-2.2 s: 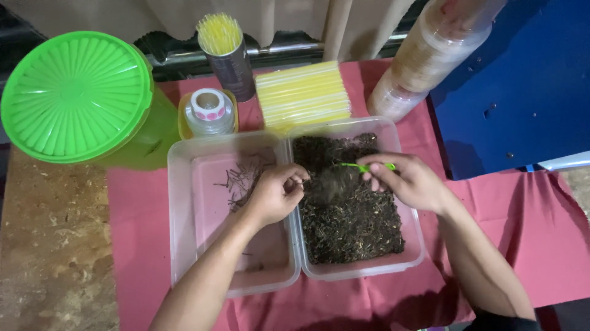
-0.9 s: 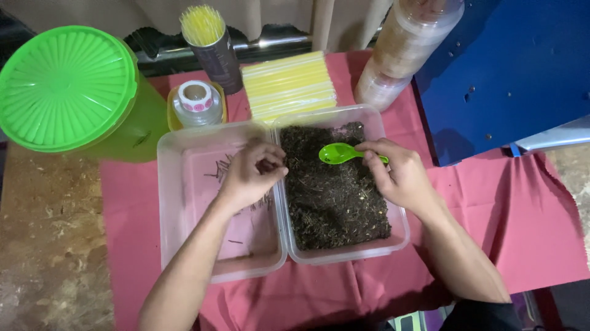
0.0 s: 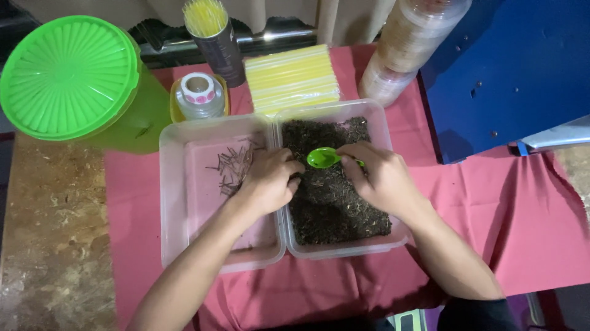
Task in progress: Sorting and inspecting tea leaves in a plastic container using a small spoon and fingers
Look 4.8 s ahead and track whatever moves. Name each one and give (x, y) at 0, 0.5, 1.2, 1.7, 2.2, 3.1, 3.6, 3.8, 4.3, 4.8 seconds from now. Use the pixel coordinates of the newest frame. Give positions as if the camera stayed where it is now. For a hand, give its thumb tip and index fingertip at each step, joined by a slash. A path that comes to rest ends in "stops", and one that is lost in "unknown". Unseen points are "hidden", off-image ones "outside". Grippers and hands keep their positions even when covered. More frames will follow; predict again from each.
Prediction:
small green plastic spoon: (331, 158) (339, 148) (348, 141) (339, 161) (335, 159) (333, 168) (341, 157) stops
left hand: (298, 179)/(299, 173) (301, 170)/(299, 166) (295, 160)/(299, 155) (294, 156)/(297, 151) (295, 161)/(296, 155) (295, 161)/(298, 156) (298, 160)/(299, 154) (288, 164)/(287, 160) (237, 182)/(237, 188) (228, 170)/(222, 182)
right hand: (344, 155)/(337, 150) (353, 148)/(346, 141) (367, 141)/(355, 137) (353, 155)/(348, 155) (349, 159)/(349, 159) (349, 151)/(346, 164) (358, 144)/(353, 149) stops

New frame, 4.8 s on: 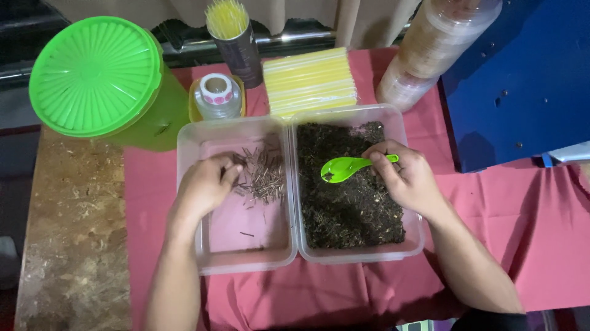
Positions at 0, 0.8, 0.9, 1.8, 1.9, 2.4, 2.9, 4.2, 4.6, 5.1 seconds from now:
left hand: (242, 172)/(236, 183) (322, 178)/(314, 179) (321, 177)/(314, 177) (312, 182)/(315, 177) (313, 181)/(316, 176) (315, 181)/(318, 175) (313, 179)/(318, 173) (316, 173)/(311, 176) stops
right hand: (375, 152)/(365, 156) (365, 157)/(358, 158) (365, 157)/(358, 158) (364, 167)/(361, 170) (366, 168)/(361, 167) (357, 166)/(352, 165) (358, 162)/(352, 161) (355, 173)/(351, 171) (356, 169)/(351, 167) (359, 164)/(353, 164)

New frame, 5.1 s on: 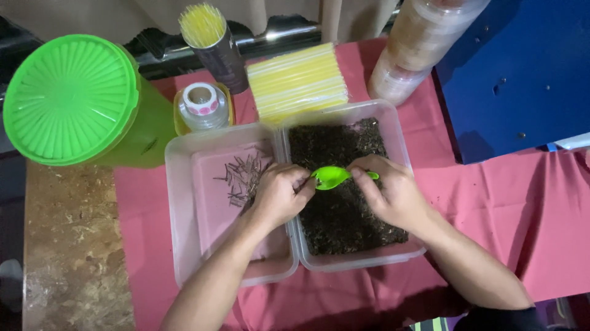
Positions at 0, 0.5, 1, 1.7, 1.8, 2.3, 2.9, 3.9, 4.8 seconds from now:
small green plastic spoon: (339, 177) (339, 177) (340, 178) (342, 176) (344, 174) (353, 173) (349, 177) (371, 158) (332, 177)
left hand: (315, 178)/(306, 186) (318, 181)/(308, 185) (318, 178)/(310, 184) (310, 173)/(308, 175) (303, 166)/(304, 171) (259, 202)/(257, 204) (324, 190)/(314, 187) (300, 180)/(296, 184) (301, 193)/(305, 187)
right hand: (355, 169)/(349, 168) (352, 167)/(348, 167) (353, 170)/(348, 167) (359, 163)/(352, 164) (362, 163)/(356, 163) (375, 159)/(367, 164) (365, 167)/(360, 166) (383, 153)/(382, 149) (345, 188)/(338, 181)

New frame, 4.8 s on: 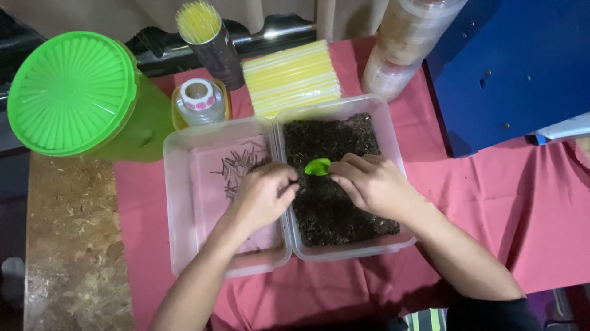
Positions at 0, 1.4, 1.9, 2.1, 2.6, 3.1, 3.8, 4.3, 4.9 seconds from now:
small green plastic spoon: (323, 167) (341, 142) (365, 129) (362, 126) (356, 144) (355, 154) (363, 157) (352, 157) (358, 157)
left hand: (295, 185)/(298, 179) (302, 175)/(306, 172) stops
right hand: (335, 177)/(329, 171) (355, 149)/(349, 148) (371, 135)/(368, 127) (366, 134)/(364, 128) (364, 139)/(355, 139) (371, 147)/(357, 149) (382, 161)/(372, 154) (361, 153)/(358, 153) (375, 155)/(364, 155)

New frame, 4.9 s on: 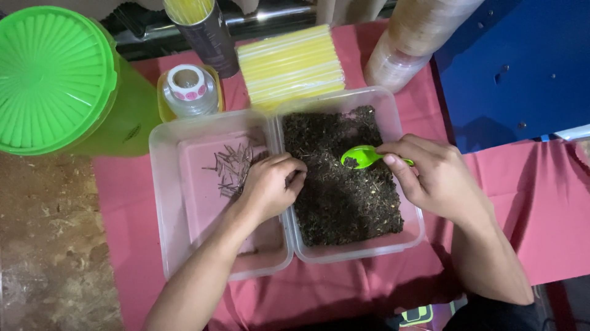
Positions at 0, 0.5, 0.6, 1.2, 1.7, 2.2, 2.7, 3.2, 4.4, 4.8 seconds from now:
small green plastic spoon: (368, 157) (373, 145) (368, 143) (364, 166) (380, 163) (373, 168) (380, 191) (364, 193) (364, 159) (369, 155)
left hand: (305, 174)/(306, 170) (304, 174)/(305, 172) (302, 172)/(305, 171) (302, 176)/(305, 171) (303, 177)/(305, 172) (303, 174)/(304, 172) (301, 174)/(305, 170) (302, 173)/(304, 169) (302, 164)/(305, 163) (304, 159)/(301, 157)
right hand: (388, 156)/(374, 155) (382, 142)/(381, 141) (376, 140)/(372, 137) (378, 154)/(367, 161) (399, 168)/(386, 166) (396, 159)/(380, 163) (386, 176)/(387, 180) (367, 170)/(373, 180) (379, 154)/(370, 150) (384, 149)/(375, 146)

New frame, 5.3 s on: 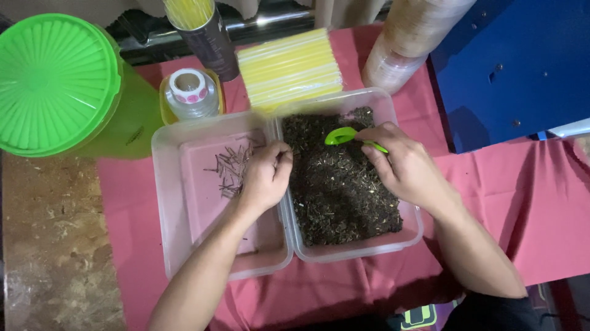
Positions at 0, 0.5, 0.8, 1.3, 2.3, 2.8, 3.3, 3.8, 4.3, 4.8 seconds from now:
small green plastic spoon: (349, 137) (371, 116) (370, 122) (373, 119) (382, 184) (368, 144) (377, 157) (372, 181) (365, 148) (366, 140)
left hand: (290, 153)/(292, 155) (296, 160)/(295, 159) (282, 167)/(280, 170) (257, 191)/(250, 194) (289, 170)/(288, 170) (290, 170)/(291, 169) stops
right hand: (361, 143)/(355, 139) (378, 132)/(371, 123) (372, 137)/(367, 128) (378, 136)/(370, 125) (373, 161)/(385, 176) (378, 150)/(374, 144) (386, 157)/(394, 160) (364, 168)/(372, 182) (370, 152)/(366, 151) (383, 155)/(375, 150)

